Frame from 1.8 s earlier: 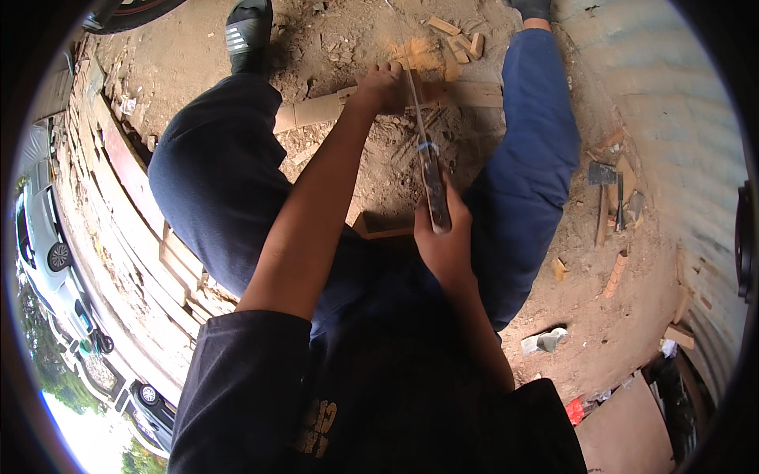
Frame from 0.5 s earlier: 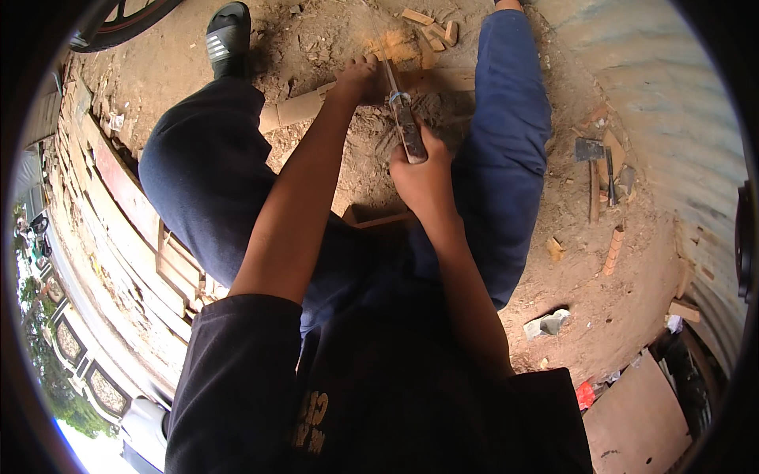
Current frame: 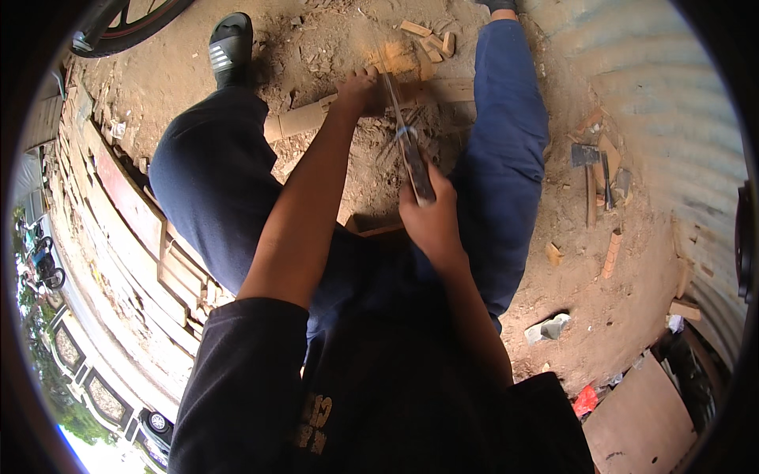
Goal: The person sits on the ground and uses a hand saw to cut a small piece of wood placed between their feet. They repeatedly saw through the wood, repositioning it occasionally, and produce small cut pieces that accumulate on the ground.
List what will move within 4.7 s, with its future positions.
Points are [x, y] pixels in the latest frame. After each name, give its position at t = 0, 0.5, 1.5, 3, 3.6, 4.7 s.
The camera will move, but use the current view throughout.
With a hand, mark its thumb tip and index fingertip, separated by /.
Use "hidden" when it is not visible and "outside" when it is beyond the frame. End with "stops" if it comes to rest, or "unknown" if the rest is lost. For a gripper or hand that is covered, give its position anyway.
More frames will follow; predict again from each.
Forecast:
hand saw: [403, 130] [407, 145] [408, 153] [515, 200] [491, 97] [433, 63]
small wooden block: [379, 91] [377, 91] [375, 100] [411, 62] [348, 48] [331, 65]
left hand: [374, 111]/[366, 77] [374, 113]/[365, 80] [375, 116]/[363, 83] [404, 90]/[397, 14] [363, 81]/[319, 31] [214, 32]/[333, 12]
right hand: [407, 185]/[412, 150] [410, 193]/[416, 157] [407, 204]/[419, 160] [504, 284]/[515, 229] [496, 199]/[507, 153] [445, 372]/[429, 354]

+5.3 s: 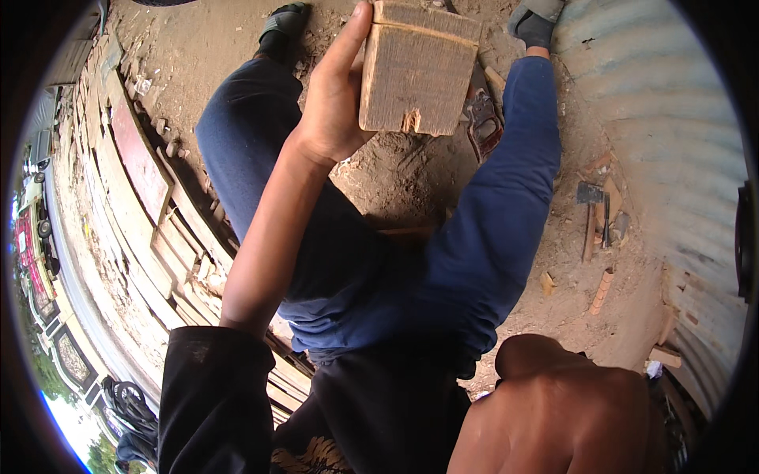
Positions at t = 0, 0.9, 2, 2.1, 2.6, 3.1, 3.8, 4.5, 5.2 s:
hand saw: [480, 95] [480, 95] [458, 74] [457, 66] [450, 72] [430, 63] [431, 60] [439, 108] [443, 69]
small wooden block: [417, 71] [389, 96] [392, 100] [393, 98] [408, 97] stops
left hand: [329, 11]/[427, 36] [392, 123]/[384, 84] [396, 122]/[390, 83] [394, 122]/[385, 84] [407, 119]/[395, 82] [410, 115]/[395, 80] stops
right hand: outside [417, 116]/[418, 89] [479, 117]/[482, 118] [476, 106]/[479, 103] [474, 128]/[469, 132] [443, 135]/[442, 150] [431, 134]/[432, 152] [432, 179]/[434, 191] [425, 160]/[428, 170]

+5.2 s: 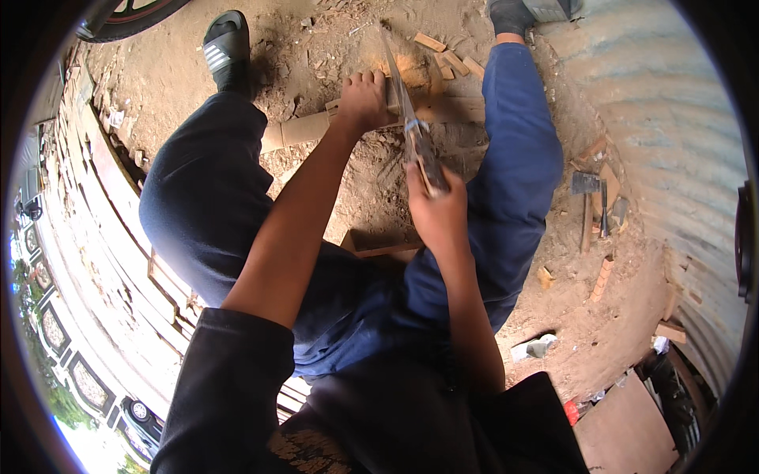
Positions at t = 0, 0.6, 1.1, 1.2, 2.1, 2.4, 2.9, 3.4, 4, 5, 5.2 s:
hand saw: [410, 118] [420, 159] [416, 129] [411, 137] [424, 168] [409, 128] [426, 175] [417, 147] [407, 127] [415, 138] [417, 141]
left hand: [398, 114]/[375, 75] [399, 117]/[378, 80] [398, 115]/[374, 76] [397, 113]/[374, 74] [400, 112]/[377, 72] [396, 116]/[374, 76] [400, 115]/[376, 75] [401, 115]/[376, 77] [394, 113]/[371, 76] [377, 72]/[363, 89] [379, 74]/[367, 88]
right hand: [410, 182]/[414, 192] [417, 207]/[420, 218] [416, 189]/[419, 200] [413, 200]/[416, 211] [423, 212]/[421, 220] [410, 188]/[412, 196] [423, 219]/[423, 223] [416, 203]/[417, 211] [407, 175]/[411, 186] [414, 204]/[425, 215] [424, 201]/[437, 197]

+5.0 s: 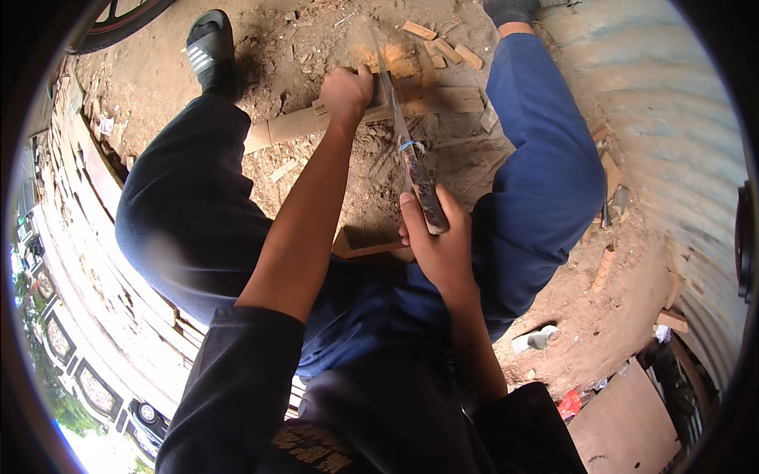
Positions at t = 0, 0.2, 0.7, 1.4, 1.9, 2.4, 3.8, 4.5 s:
hand saw: [402, 133] [405, 135] [401, 150] [398, 137] [405, 160] [432, 229] [422, 210] [418, 201]
small wooden block: [375, 92] [380, 92] [376, 98] [383, 102] [379, 97] [378, 91] [382, 89] [358, 91]
left hand: [364, 65]/[351, 83] [366, 67]/[355, 82] [370, 72]/[358, 82] [371, 75]/[359, 86] [363, 74]/[353, 87] [357, 67]/[350, 78] [372, 62]/[359, 77] [348, 71]/[341, 65]
right hand: [404, 202]/[417, 213] [415, 198]/[428, 193] [395, 214]/[413, 185] [387, 194]/[408, 168] [407, 232]/[424, 199] [428, 287]/[454, 243] [416, 273]/[431, 236] [416, 274]/[429, 237]

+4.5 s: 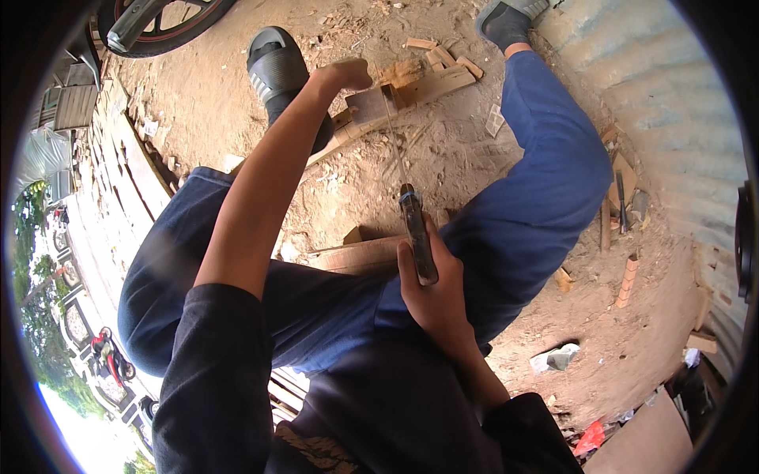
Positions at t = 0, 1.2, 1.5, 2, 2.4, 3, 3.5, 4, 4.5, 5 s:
hand saw: [404, 180] [407, 197] [408, 191] [409, 191] [413, 187] [425, 220] [414, 180] [420, 216] [418, 207] [417, 186]
small wooden block: [371, 104] [372, 111] [374, 108] [377, 106] [381, 105] [390, 108] stops
left hand: [361, 86]/[356, 82] [349, 135]/[345, 93] [352, 136]/[350, 90] [373, 133]/[366, 95] [386, 131]/[369, 95] [380, 124]/[372, 96] [383, 115]/[373, 94] [382, 116]/[374, 95] [380, 111]/[374, 97] [379, 105]/[371, 93]
right hand: [403, 247]/[418, 215] [403, 255]/[422, 226] [404, 249]/[423, 221] [407, 249]/[425, 219] [411, 247]/[427, 215] [426, 280]/[443, 240] [420, 253]/[434, 214] [426, 271]/[442, 228] [426, 273]/[441, 230] [425, 251]/[435, 212]

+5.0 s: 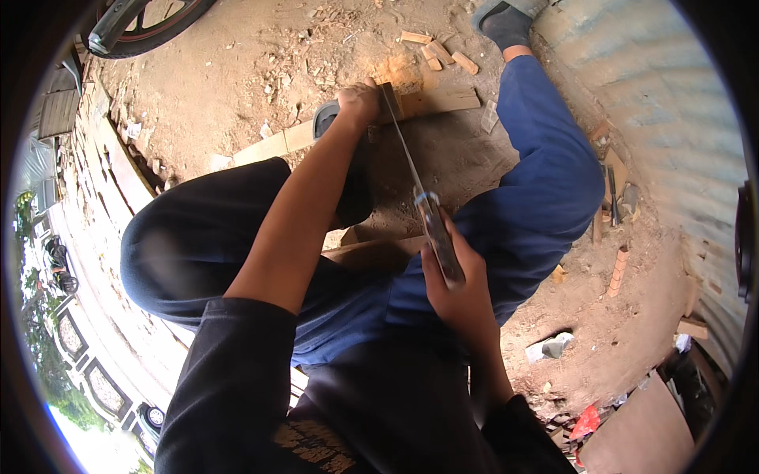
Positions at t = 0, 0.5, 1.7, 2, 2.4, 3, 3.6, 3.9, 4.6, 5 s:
hand saw: [421, 190] [431, 230] [417, 179] [423, 204] [416, 182] [428, 207] [426, 183] [410, 147] [406, 113] [406, 129]
small wooden block: [382, 103] [380, 103] [378, 103] [379, 102] [379, 102] [379, 101] [380, 102] [381, 103] [389, 102] [396, 97]
left hand: [372, 101]/[363, 88] [370, 101]/[361, 90] [371, 109]/[360, 89] [372, 109]/[362, 89] [369, 107]/[360, 91] [368, 120]/[362, 90] [370, 118]/[363, 87] [374, 119]/[369, 91] [383, 123]/[387, 91] [384, 121]/[385, 103]
right hand: [431, 255]/[439, 215] [438, 289]/[446, 251] [427, 254]/[434, 217] [433, 267]/[446, 226] [428, 258]/[435, 220] [434, 256]/[444, 221] [434, 240]/[440, 207] [420, 209]/[429, 180] [419, 167]/[420, 170] [412, 182]/[418, 160]

